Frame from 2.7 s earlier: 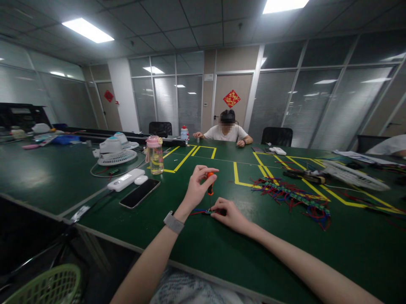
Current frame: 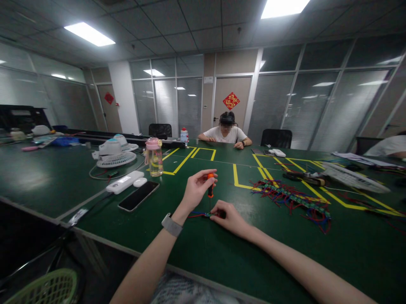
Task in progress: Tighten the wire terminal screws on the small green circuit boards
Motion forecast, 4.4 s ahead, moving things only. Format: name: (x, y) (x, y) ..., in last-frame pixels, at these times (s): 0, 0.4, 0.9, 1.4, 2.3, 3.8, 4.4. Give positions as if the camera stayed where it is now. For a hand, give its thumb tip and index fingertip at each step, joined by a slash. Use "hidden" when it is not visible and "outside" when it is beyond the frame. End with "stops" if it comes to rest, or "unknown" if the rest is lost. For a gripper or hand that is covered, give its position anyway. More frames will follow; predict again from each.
left hand: (215, 179)/(217, 171) (215, 179)/(217, 172) (214, 179)/(216, 173) (207, 173)/(213, 168) (208, 173)/(213, 167) (211, 176)/(216, 169) (215, 179)/(215, 170)

